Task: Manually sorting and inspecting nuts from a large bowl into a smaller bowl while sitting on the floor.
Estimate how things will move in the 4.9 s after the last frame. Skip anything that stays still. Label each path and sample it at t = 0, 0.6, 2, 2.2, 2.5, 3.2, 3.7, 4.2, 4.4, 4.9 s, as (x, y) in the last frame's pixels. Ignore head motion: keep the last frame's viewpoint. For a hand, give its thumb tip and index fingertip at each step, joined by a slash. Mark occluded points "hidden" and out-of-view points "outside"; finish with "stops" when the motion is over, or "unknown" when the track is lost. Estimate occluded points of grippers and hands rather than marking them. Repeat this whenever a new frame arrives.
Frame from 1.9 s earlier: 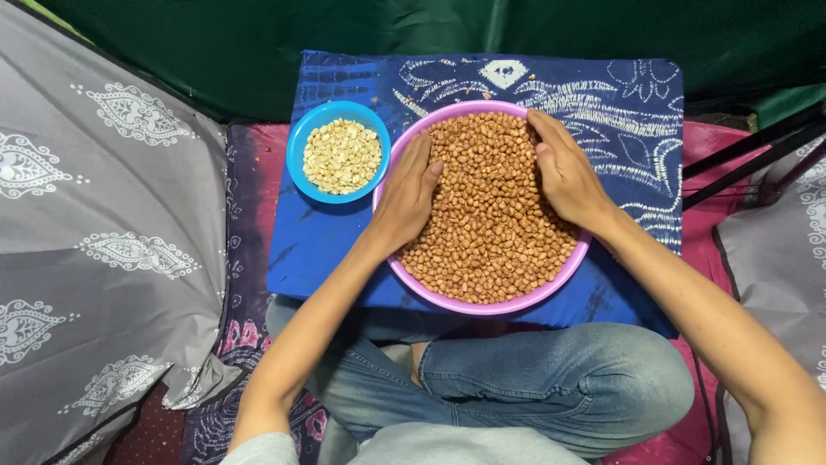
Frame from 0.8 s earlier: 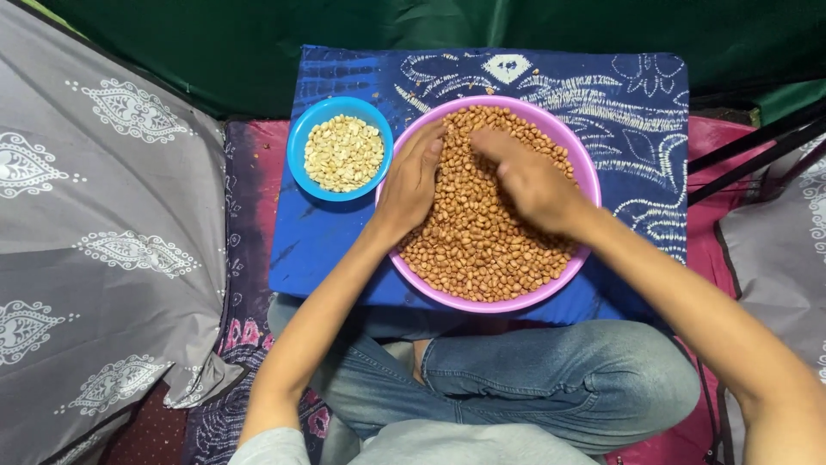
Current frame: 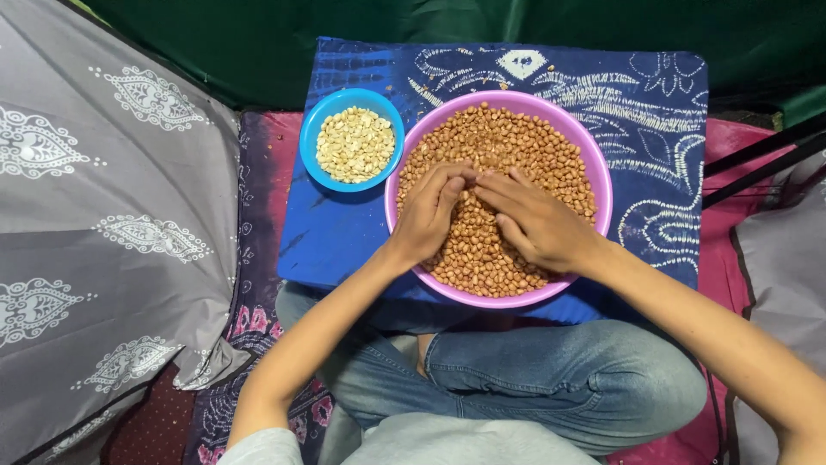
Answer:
brown peanuts: (490, 201) (496, 208) (497, 204) (499, 206) (500, 205) (500, 202) (505, 205) stops
left hand: (458, 180)/(478, 172) (458, 183)/(466, 137) (486, 200)/(496, 199) (480, 210)/(489, 207) (463, 213)/(473, 181) (499, 204)/(505, 195) (516, 201)/(515, 183) (502, 197)/(503, 184) stops
right hand: (501, 217)/(475, 189) (528, 182)/(505, 147) (531, 233)/(531, 186) (511, 213)/(498, 178) (538, 203)/(519, 166) (524, 212)/(509, 188) (528, 205)/(509, 172) (513, 196)/(517, 145) (510, 203)/(514, 148) (515, 197)/(509, 157)

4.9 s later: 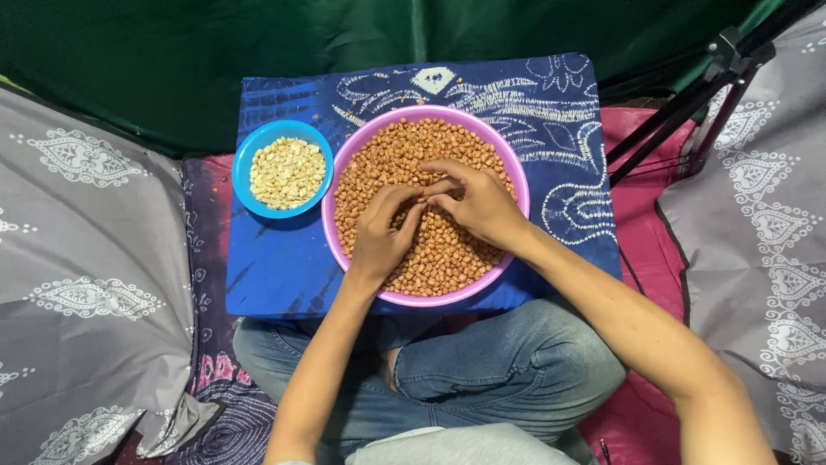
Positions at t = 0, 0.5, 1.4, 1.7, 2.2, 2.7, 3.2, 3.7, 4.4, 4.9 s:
left hand: (420, 202)/(421, 189) (419, 195)/(421, 189) (415, 196)/(416, 184) (415, 199)/(416, 184) (414, 197)/(417, 184) (416, 201)/(419, 183) (416, 200)/(419, 182) (412, 199)/(417, 184) (401, 192)/(409, 180) (402, 179)/(417, 152)
right hand: (434, 201)/(420, 166) (441, 186)/(426, 161) (449, 204)/(428, 178) (448, 206)/(425, 169) (438, 197)/(426, 160) (442, 199)/(423, 158) (439, 198)/(423, 157) (436, 198)/(425, 153) (452, 191)/(431, 176) (462, 194)/(440, 168)

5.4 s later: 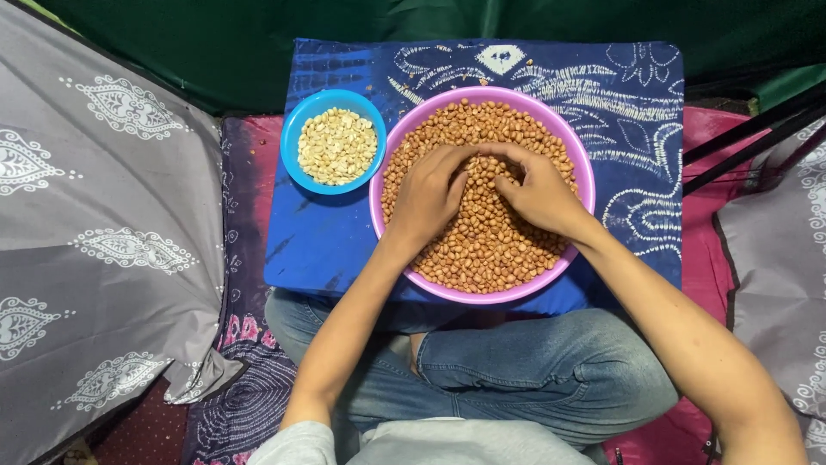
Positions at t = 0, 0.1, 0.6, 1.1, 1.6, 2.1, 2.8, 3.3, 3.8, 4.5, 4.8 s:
left hand: (462, 174)/(478, 148) (461, 174)/(476, 153) (464, 173)/(476, 160) (467, 177)/(473, 167) (472, 178)/(473, 173) (472, 178)/(473, 169) (463, 176)/(466, 174) (453, 167)/(454, 162) (432, 161)/(448, 138) (462, 179)/(471, 163) (460, 173)/(470, 159)
right hand: (502, 185)/(478, 147) (498, 185)/(476, 150) (483, 178)/(477, 154) (485, 178)/(478, 156) (481, 179)/(474, 169) (482, 174)/(473, 166) (482, 173)/(473, 173) (491, 173)/(479, 161) (495, 179)/(482, 164) (543, 190)/(516, 163) (501, 186)/(480, 154)

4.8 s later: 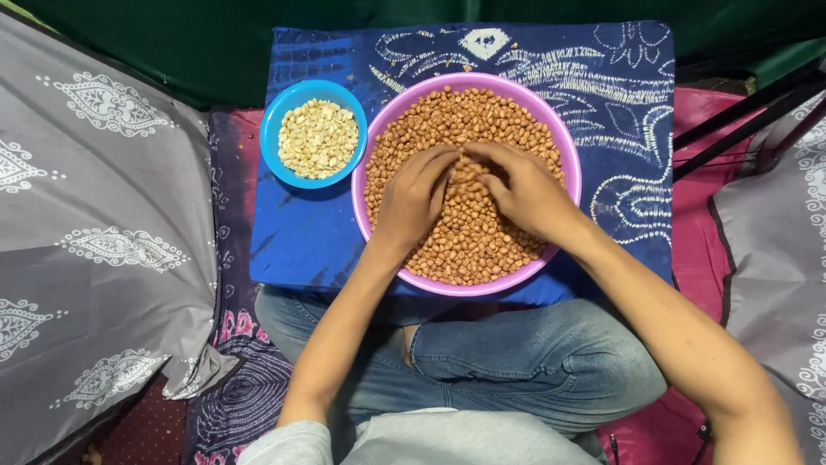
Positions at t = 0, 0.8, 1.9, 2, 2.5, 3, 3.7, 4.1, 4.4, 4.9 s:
left hand: (447, 169)/(457, 153) (443, 182)/(452, 168) (471, 204)/(471, 190) (468, 202)/(470, 190) (464, 199)/(466, 187) (469, 202)/(466, 182) (459, 185)/(464, 180) (471, 169)/(476, 160) (461, 169)/(466, 164) (462, 172)/(467, 169)
right hand: (489, 181)/(466, 148) (498, 175)/(471, 151) (490, 201)/(471, 169) (489, 197)/(469, 164) (484, 194)/(469, 154) (491, 159)/(470, 145) (473, 194)/(478, 127) (481, 166)/(501, 110) (476, 171)/(486, 117) (480, 172)/(483, 132)

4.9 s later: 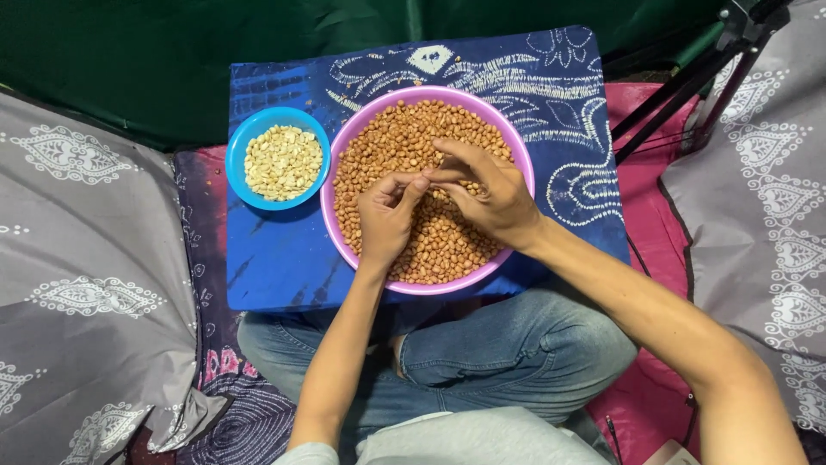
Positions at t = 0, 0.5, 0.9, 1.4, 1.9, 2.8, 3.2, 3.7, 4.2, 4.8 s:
left hand: (424, 180)/(429, 177) (419, 182)/(428, 186) (421, 178)/(425, 181) (425, 180)/(433, 186) (421, 182)/(434, 187) (428, 184)/(429, 180) (426, 187)/(428, 189) (432, 189)/(432, 196) (434, 190)/(441, 191) (433, 191)/(439, 187)
right hand: (440, 177)/(435, 141) (435, 184)/(434, 149) (431, 182)/(421, 152) (431, 188)/(424, 148) (431, 182)/(430, 140) (439, 174)/(433, 133) (433, 187)/(423, 149) (436, 199)/(429, 137) (441, 196)/(432, 136) (444, 189)/(428, 146)

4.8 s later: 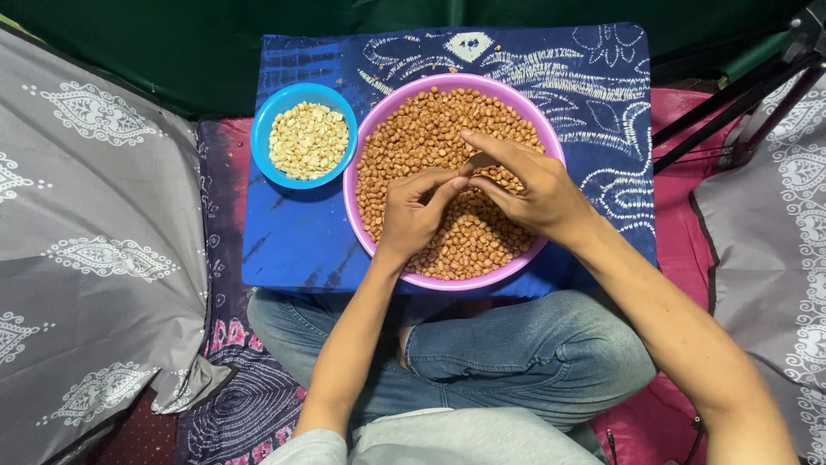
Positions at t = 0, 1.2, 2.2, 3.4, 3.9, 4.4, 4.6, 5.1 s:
left hand: (461, 181)/(468, 177) (453, 177)/(460, 170) (449, 169)/(450, 162) (448, 170)/(454, 164) (450, 171)/(450, 165) (447, 178)/(454, 172) (444, 179)/(452, 174) (451, 182)/(453, 176)
right hand: (473, 180)/(464, 133) (474, 166)/(468, 145) (462, 176)/(461, 162) (466, 174)/(463, 163) (466, 172)/(470, 137) (467, 168)/(465, 133) (467, 170)/(464, 136) (464, 178)/(455, 141)

